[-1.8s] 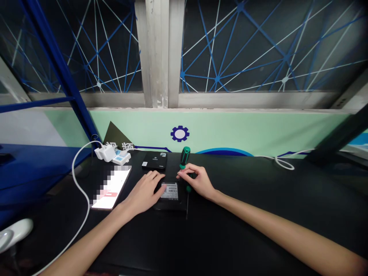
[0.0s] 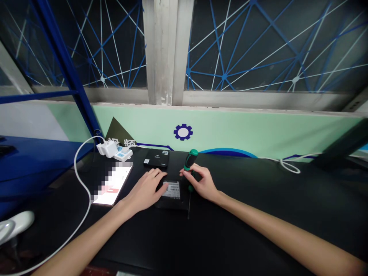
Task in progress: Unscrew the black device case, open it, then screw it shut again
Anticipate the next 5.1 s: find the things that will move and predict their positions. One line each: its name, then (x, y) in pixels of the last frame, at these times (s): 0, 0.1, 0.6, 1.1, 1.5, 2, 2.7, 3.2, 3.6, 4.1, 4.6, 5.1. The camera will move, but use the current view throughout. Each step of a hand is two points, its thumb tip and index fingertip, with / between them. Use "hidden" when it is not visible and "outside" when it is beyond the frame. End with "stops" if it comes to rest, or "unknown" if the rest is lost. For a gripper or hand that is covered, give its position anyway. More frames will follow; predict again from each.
green and black screwdriver: (189, 163) (190, 163) (197, 162) (198, 170) (199, 177) (194, 178) (196, 173) (196, 173) (198, 174) (205, 175) (206, 174) (192, 163)
left hand: (168, 183)/(169, 175) (168, 183)/(169, 175) (168, 183)/(170, 175) (168, 183)/(168, 168) (167, 183)/(169, 170) (168, 183)/(171, 175) (165, 182)/(162, 181) (159, 184)/(163, 179) (160, 180)/(162, 177) stops
right hand: (184, 172)/(183, 177) (184, 172)/(183, 176) (188, 168)/(186, 171) (186, 169)/(184, 174) (188, 171)/(181, 177) (182, 175)/(180, 180) (185, 168)/(184, 174) (184, 168)/(184, 174) (187, 168)/(188, 173) (194, 167)/(194, 178) (194, 166)/(196, 178) (184, 168)/(186, 167)

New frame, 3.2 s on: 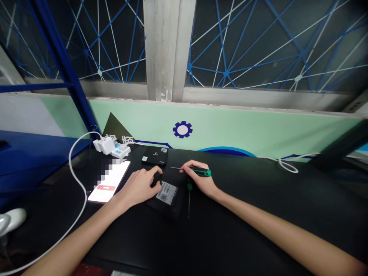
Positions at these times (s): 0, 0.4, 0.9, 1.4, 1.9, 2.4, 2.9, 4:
green and black screwdriver: (195, 171) (197, 172) (204, 173) (205, 172) (191, 161) (187, 160) (184, 159) (184, 161)
left hand: (157, 182)/(161, 177) (158, 177)/(160, 175) (156, 175)/(156, 176) (156, 174)/(157, 175) (157, 175)/(157, 175) (153, 176)/(156, 175) stops
right hand: (183, 166)/(183, 172) (186, 166)/(186, 171) (193, 165)/(193, 176) (193, 163)/(195, 176) (183, 166)/(185, 165) (181, 167)/(181, 164) (182, 165)/(177, 164) (183, 166)/(176, 165)

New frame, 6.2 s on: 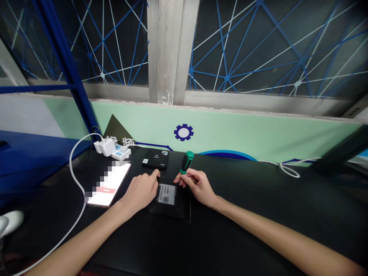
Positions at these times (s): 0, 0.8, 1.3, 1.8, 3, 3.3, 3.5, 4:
right hand: (180, 175)/(178, 182) (178, 177)/(188, 180) (179, 176)/(187, 181) (180, 176)/(181, 182) (179, 176)/(183, 180) (180, 176)/(178, 179) (180, 176)/(177, 177) (178, 177)/(187, 179)

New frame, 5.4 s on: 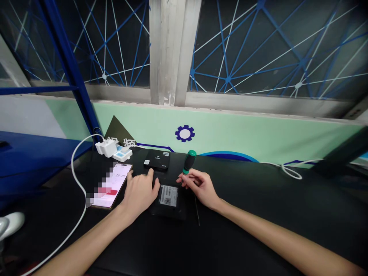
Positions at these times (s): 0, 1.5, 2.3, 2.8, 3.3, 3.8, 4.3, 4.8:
green and black screwdriver: (188, 164) (189, 164) (189, 164) (188, 164) (190, 165) (189, 163) (197, 161) (201, 171)
left hand: (155, 178)/(152, 174) (157, 176)/(158, 180) (158, 178)/(160, 167) (158, 179)/(160, 168) (158, 178)/(160, 168) (158, 178)/(160, 168) (158, 178)/(160, 168) (158, 178)/(163, 171)
right hand: (182, 177)/(181, 181) (182, 177)/(182, 181) (182, 177)/(182, 180) (182, 177)/(187, 181) (181, 179)/(187, 179) (183, 176)/(183, 180) (189, 170)/(188, 172) (186, 170)/(186, 175)

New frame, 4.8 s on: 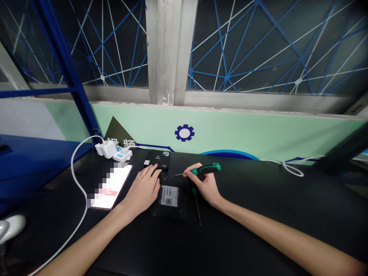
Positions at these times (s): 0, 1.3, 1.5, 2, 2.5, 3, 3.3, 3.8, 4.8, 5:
green and black screwdriver: (201, 170) (199, 181) (200, 179) (201, 179) (201, 178) (202, 179) (203, 180) (209, 179) (207, 175) (202, 172)
left hand: (158, 178)/(163, 171) (164, 181)/(165, 183) (167, 186)/(157, 188) (161, 185)/(148, 193) (161, 181)/(152, 191) (164, 181)/(160, 181) (161, 179)/(160, 177) (160, 179)/(159, 181) (163, 180)/(164, 167) (163, 180)/(164, 168)
right hand: (186, 170)/(187, 174) (186, 174)/(184, 183) (189, 171)/(187, 181) (189, 170)/(188, 181) (189, 171)/(189, 181) (189, 170)/(188, 182) (192, 172)/(191, 184) (197, 169)/(198, 186) (190, 167)/(197, 186) (185, 167)/(191, 175)

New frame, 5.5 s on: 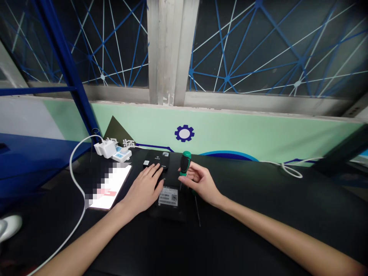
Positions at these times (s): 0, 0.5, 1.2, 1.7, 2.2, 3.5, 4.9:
left hand: (162, 180)/(164, 168) (165, 180)/(166, 166) (161, 177)/(166, 167) (162, 177)/(166, 167) (161, 178)/(165, 167) (161, 178)/(165, 170) (163, 178)/(161, 178)
right hand: (178, 181)/(180, 174) (178, 183)/(183, 176) (179, 183)/(183, 185) (180, 182)/(181, 187) (179, 184)/(184, 187) (180, 182)/(184, 189) (181, 181)/(185, 186)

